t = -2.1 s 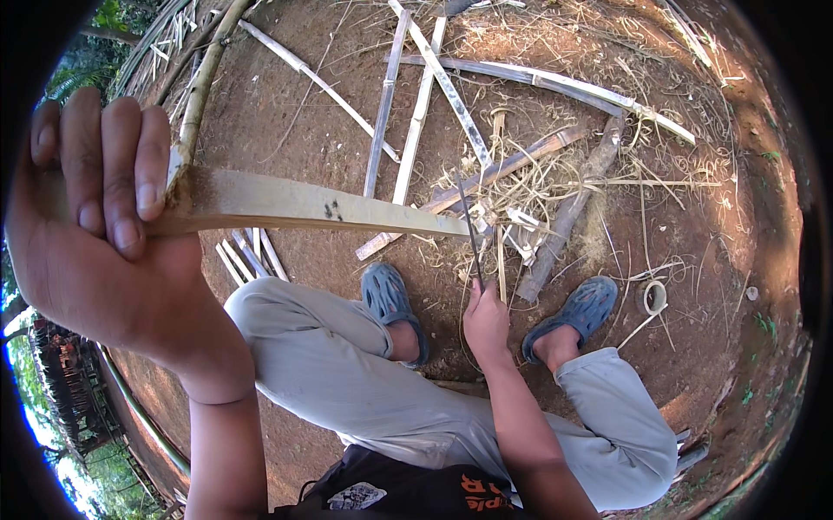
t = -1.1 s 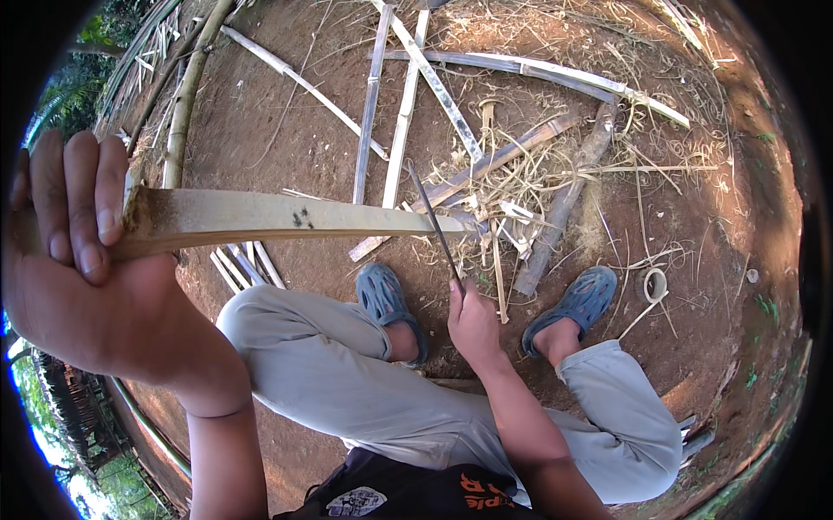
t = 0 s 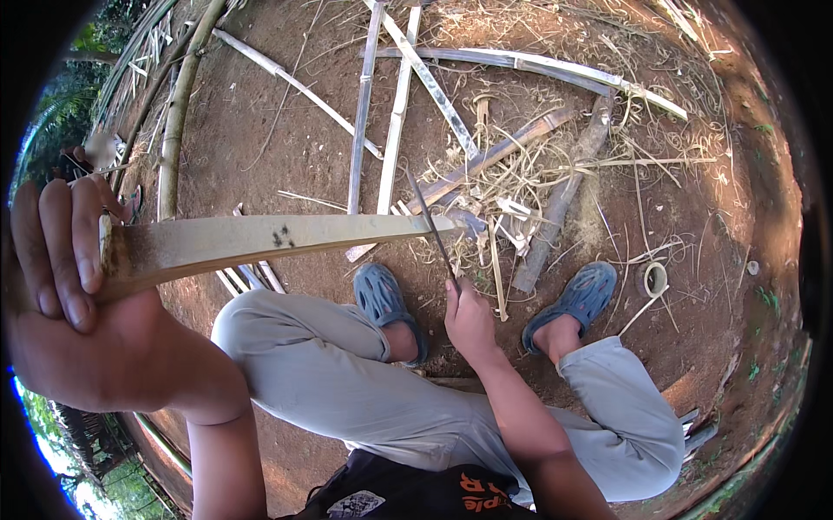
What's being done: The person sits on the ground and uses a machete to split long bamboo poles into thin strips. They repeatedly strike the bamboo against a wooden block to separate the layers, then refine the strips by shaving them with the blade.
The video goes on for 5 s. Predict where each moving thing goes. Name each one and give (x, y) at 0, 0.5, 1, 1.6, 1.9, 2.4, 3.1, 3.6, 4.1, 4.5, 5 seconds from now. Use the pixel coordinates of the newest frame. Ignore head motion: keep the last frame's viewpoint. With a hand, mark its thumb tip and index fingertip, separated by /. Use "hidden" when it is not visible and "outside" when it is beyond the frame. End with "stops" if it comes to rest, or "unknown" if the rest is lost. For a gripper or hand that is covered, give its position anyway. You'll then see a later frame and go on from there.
flat pale bamboo strip: (260, 237) (148, 261) (179, 249) (239, 213) (249, 223) (260, 230) (287, 262) (286, 262) (289, 270) (288, 276) (261, 249)
machete with curved wooden handle: (440, 244) (473, 247) (463, 246) (450, 245) (446, 239) (440, 237) (470, 243) (468, 245) (481, 250) (469, 234) (471, 224)
right hand: (453, 287)/(459, 298) (471, 283)/(474, 295) (471, 281)/(476, 293) (456, 286)/(461, 295) (455, 279)/(461, 295) (449, 276)/(456, 290) (469, 277)/(473, 291) (474, 276)/(476, 290) (482, 282)/(484, 296) (466, 268)/(468, 288) (443, 272)/(459, 259)

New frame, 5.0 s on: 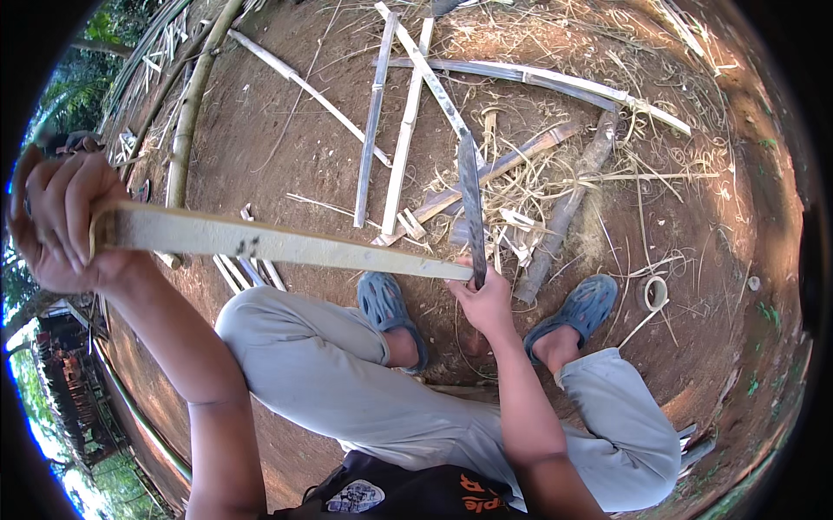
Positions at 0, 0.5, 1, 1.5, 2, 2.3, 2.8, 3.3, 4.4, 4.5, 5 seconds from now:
flat pale bamboo strip: (273, 246) (488, 92) (514, 212) (498, 238) (225, 283) (190, 240) (211, 184) (256, 170) (288, 155) (285, 152) (284, 130)
machete with curved wooden handle: (475, 234) (496, 249) (514, 252) (505, 280) (443, 293) (506, 294) (401, 166) (355, 185) (389, 173) (387, 172) (414, 147)
right hand: (447, 280)/(462, 268) (456, 263)/(467, 277) (484, 258)/(492, 270) (484, 273)/(494, 297) (436, 314)/(399, 318) (479, 329)/(437, 314) (412, 281)/(419, 277) (383, 307)/(397, 301) (432, 266)/(450, 268) (430, 266)/(449, 267) (437, 279)/(447, 284)

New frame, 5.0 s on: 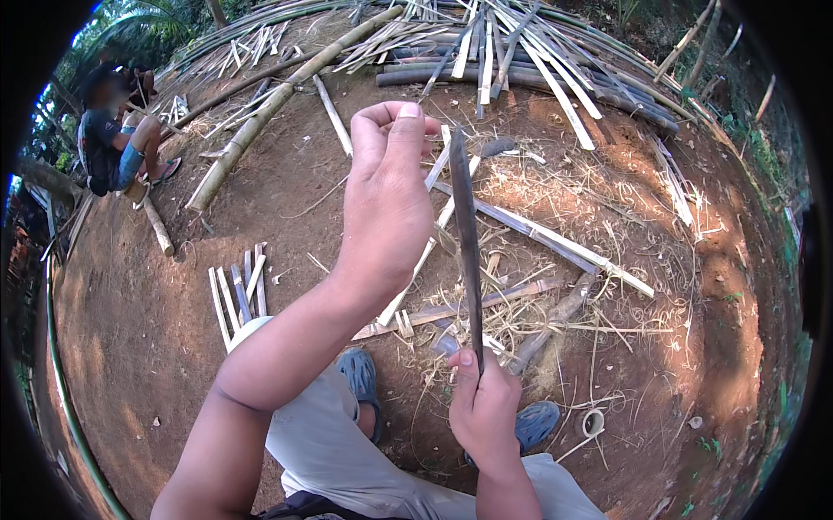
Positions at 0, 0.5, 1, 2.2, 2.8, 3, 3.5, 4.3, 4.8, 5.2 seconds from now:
flat pale bamboo strip: (448, 243) (449, 247) (454, 262) (365, 322) (361, 308) (354, 305) (353, 311) (357, 322) (375, 333) (352, 333)
machete with curved wooden handle: (471, 273) (475, 281) (444, 294) (431, 378) (439, 365) (425, 356) (442, 374) (444, 375) (443, 380) (454, 372)
left hand: (409, 108)/(420, 113) (417, 122)/(413, 122) (411, 130)/(413, 130) (168, 153)/(169, 245) (184, 146)/(205, 182) (192, 159)/(189, 202) (177, 171)/(148, 257) (155, 217)/(167, 261) (217, 301)/(190, 287) (122, 269)/(128, 292)
right hand: (461, 356)/(460, 363) (461, 349)/(458, 361) (464, 361)/(467, 364) (428, 413)/(432, 414) (434, 394)/(438, 395) (431, 393)/(437, 400) (439, 398)/(440, 402) (445, 410)/(450, 419) (445, 408)/(448, 416) (452, 403)/(453, 413)

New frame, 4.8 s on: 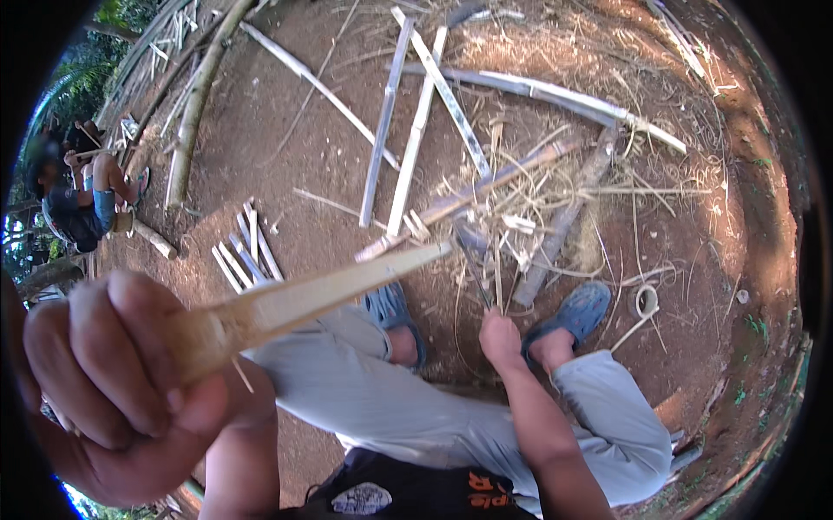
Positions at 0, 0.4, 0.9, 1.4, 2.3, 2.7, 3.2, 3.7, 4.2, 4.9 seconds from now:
flat pale bamboo strip: (299, 298) (301, 290) (315, 249) (322, 265) (321, 236) (312, 200) (316, 248) (312, 210) (317, 206) (295, 218)
machete with curved wooden handle: (476, 277) (485, 266) (472, 258) (454, 249) (435, 235) (467, 231) (473, 260) (475, 250) (488, 257) (476, 260)
right hand: (485, 308)/(491, 316) (490, 302)/(495, 312) (480, 295)/(485, 306) (465, 299)/(471, 306) (463, 291)/(468, 295) (476, 286)/(481, 294) (476, 306)/(480, 312) (485, 296)/(488, 304) (486, 299)/(489, 303) (482, 302)/(486, 309)

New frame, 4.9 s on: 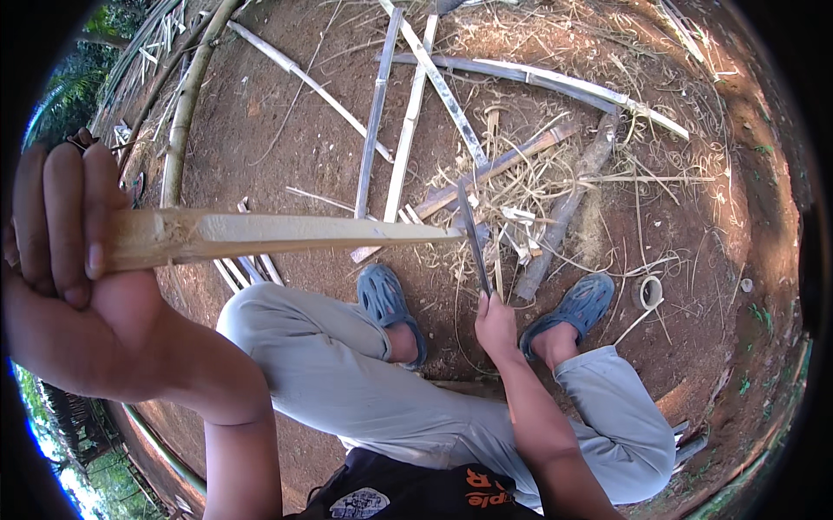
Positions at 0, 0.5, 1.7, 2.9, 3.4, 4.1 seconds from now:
flat pale bamboo strip: (267, 233) (263, 232) (321, 136) (477, 129) (491, 170) (493, 213)
machete with curved wooden handle: (475, 253) (465, 254) (484, 236) (589, 238) (449, 232) (405, 294)
right hand: (483, 297)/(487, 303) (476, 297)/(481, 298) (452, 287)/(466, 281) (553, 257)/(550, 242) (478, 285)/(483, 275) (476, 319)/(480, 306)

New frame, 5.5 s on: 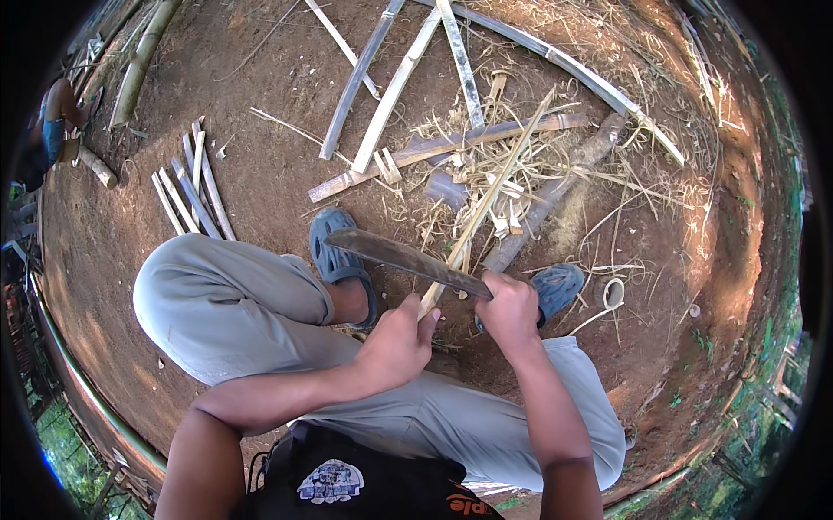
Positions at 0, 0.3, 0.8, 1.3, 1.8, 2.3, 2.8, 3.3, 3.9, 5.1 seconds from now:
flat pale bamboo strip: (488, 204) (487, 209) (475, 184) (502, 221) (516, 194) (514, 156) (600, 153) (618, 162) (595, 179) (554, 236)
machete with curved wooden handle: (427, 266) (448, 254) (403, 274) (522, 189) (522, 157) (568, 153) (472, 264) (499, 312) (547, 176) (639, 182)
left hand: (436, 315)/(419, 319) (440, 320)/(426, 326) (440, 309)/(427, 315) (436, 354)/(423, 356) (437, 361)/(425, 364) (405, 353)/(412, 367) (538, 302)/(543, 287) (552, 331)/(542, 344) (557, 338)/(540, 330) (447, 421)/(434, 411)
right hand: (481, 301)/(487, 292) (489, 295)/(493, 290) (493, 278)/(498, 274) (543, 240)/(547, 241) (566, 215)/(567, 212) (607, 207)/(610, 212) (554, 293)/(572, 277) (581, 274)/(592, 273) (590, 230)/(591, 232) (632, 212)/(631, 213)

